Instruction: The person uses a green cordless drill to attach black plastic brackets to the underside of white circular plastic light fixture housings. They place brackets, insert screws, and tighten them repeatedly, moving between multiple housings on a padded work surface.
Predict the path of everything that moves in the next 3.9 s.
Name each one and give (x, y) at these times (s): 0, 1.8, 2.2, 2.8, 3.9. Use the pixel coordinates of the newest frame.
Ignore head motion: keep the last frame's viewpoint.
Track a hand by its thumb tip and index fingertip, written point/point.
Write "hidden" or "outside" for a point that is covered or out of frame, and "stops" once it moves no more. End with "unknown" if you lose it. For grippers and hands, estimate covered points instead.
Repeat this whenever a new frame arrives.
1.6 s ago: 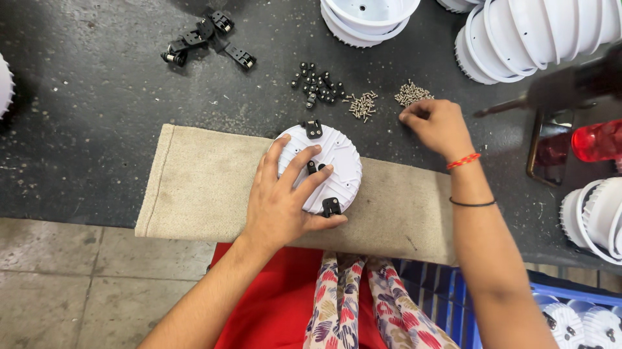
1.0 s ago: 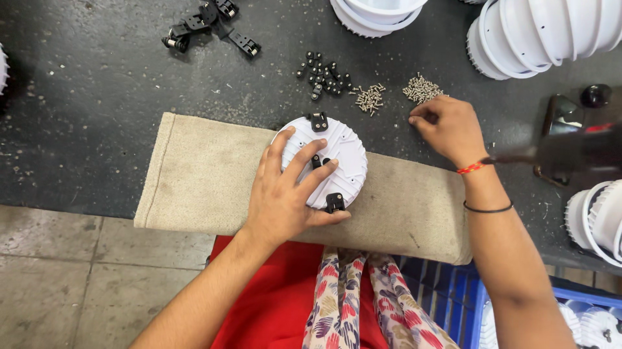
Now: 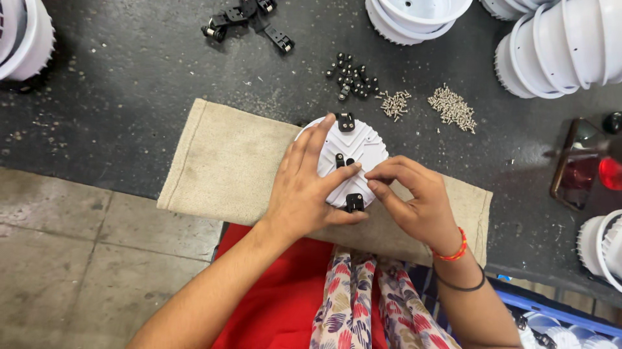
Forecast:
green electric screwdriver: (614, 180) (614, 180) (581, 195) (542, 212) (539, 200)
left hand: (360, 214)/(356, 165) (357, 212)/(352, 171) (361, 213)/(355, 170) (371, 218)/(364, 174) (373, 214)/(365, 171)
right hand: (372, 183)/(370, 174) (373, 208)/(378, 196) unknown

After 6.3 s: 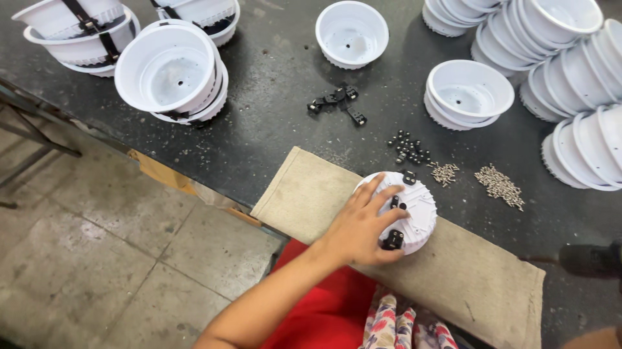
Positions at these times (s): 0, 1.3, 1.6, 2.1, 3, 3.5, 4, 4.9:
green electric screwdriver: (588, 260) (596, 275) (610, 313) (606, 331) (594, 316) (594, 312) (587, 314) (579, 298)
white round light housing with black brackets: (396, 212) (402, 226) (408, 239) (409, 239) (411, 235) (410, 234) (411, 235) (400, 238)
left hand: (399, 250)/(401, 213) (398, 278)/(383, 278) (414, 289)/(401, 315) (415, 289)/(406, 325) (417, 284)/(409, 320) (415, 283)/(408, 318) (417, 285)/(409, 320) (399, 287)/(374, 300)
right hand: outside outside/(591, 252) outside outside outside outside outside/(621, 300) outside/(568, 278)

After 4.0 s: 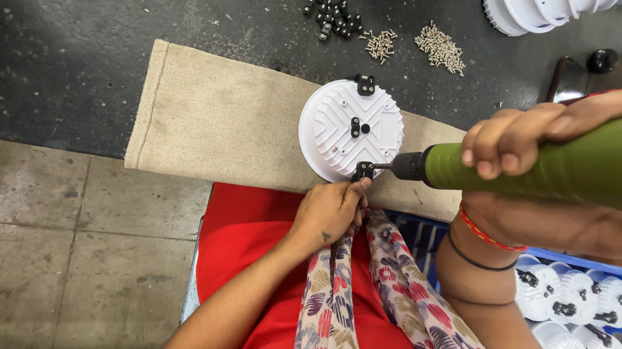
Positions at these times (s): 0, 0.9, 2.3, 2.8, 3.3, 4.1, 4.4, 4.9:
green electric screwdriver: (515, 167) (508, 153) (591, 7) hidden hidden outside outside (555, 166)
left hand: (364, 179)/(360, 212) (347, 185)/(325, 203) (298, 152)/(304, 143) (231, 165)/(229, 154) (246, 201)/(261, 186) (421, 62)/(426, 53) (395, 15)/outside (294, 19)/(293, 8)
right hand: outside/(553, 149) outside/(506, 139) outside unknown

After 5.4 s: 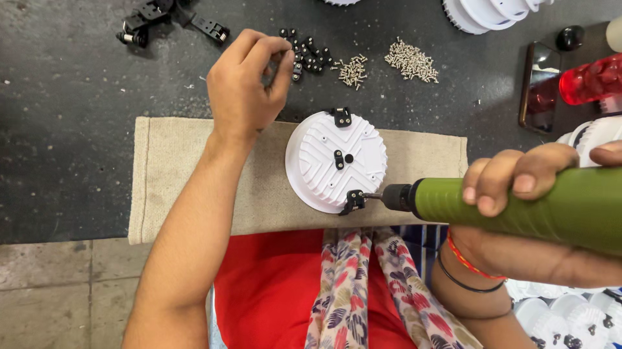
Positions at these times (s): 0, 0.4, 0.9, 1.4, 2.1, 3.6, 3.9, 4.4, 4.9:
green electric screwdriver: (520, 206) (520, 194) (522, 213) (529, 211) (551, 193) (595, 24) stops
left hand: (289, 51)/(285, 48) (289, 53)/(285, 49) (294, 49)/(288, 49) (292, 50)/(290, 48) (294, 51)/(288, 49) (278, 70)/(274, 67) (277, 69)/(272, 66) (283, 68)/(277, 65) (284, 65)/(278, 65)
right hand: outside/(584, 170) outside/(547, 172) outside/(545, 223) outside/(563, 208) (539, 224)/(540, 171) (351, 64)/(351, 59) (350, 66)/(351, 58) (373, 178)/(372, 168) (363, 198)/(358, 189)

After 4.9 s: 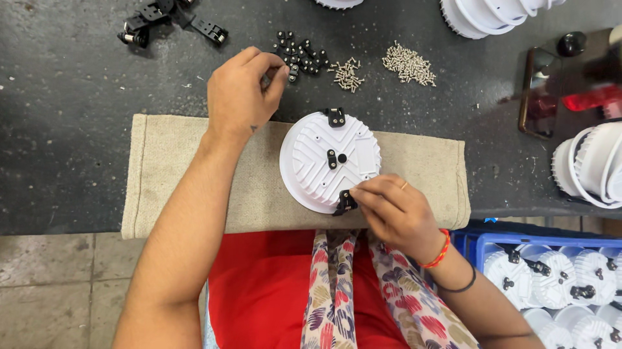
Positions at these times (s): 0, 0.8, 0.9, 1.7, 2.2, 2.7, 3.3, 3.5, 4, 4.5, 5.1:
green electric screwdriver: (598, 70) (563, 25) (584, 29) (538, 160) (519, 196) (518, 195) (516, 191) (518, 182) (524, 183) (519, 185) (520, 189)
left hand: (285, 68)/(279, 68) (285, 62)/(279, 62) (286, 62)/(279, 61) (287, 63)/(282, 64) (291, 62)/(286, 63) (293, 61)/(286, 61) (292, 57)/(285, 58) (293, 59)/(287, 58) (282, 68)/(277, 65) (286, 63)/(281, 63) (293, 60)/(287, 61)
right hand: (362, 201)/(356, 192) (604, 91)/outside (601, 72)/outside (592, 168)/(608, 130) (549, 219)/(584, 189) (557, 214)/(602, 173) (572, 201)/(595, 149) outside/(576, 146) outside/(533, 157) outside/(555, 153) outside/(570, 167)

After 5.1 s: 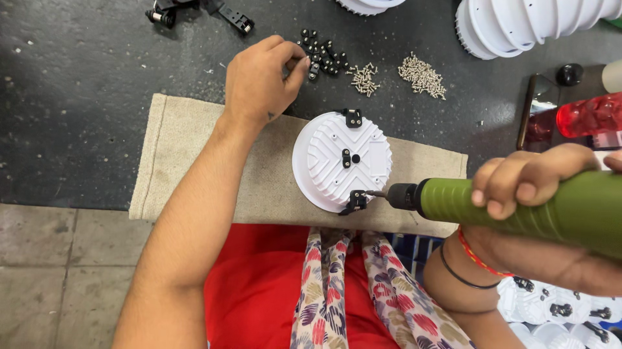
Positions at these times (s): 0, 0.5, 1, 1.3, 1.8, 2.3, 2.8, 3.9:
green electric screwdriver: (515, 206) (518, 215) (513, 210) (526, 204) (523, 208) (533, 205) (538, 214) (515, 225)
right hand: outside/(567, 188) outside/(549, 222) outside/(595, 180) outside/(573, 205) outside/(564, 210) outside/(580, 193) outside/(611, 188) outside/(575, 207)

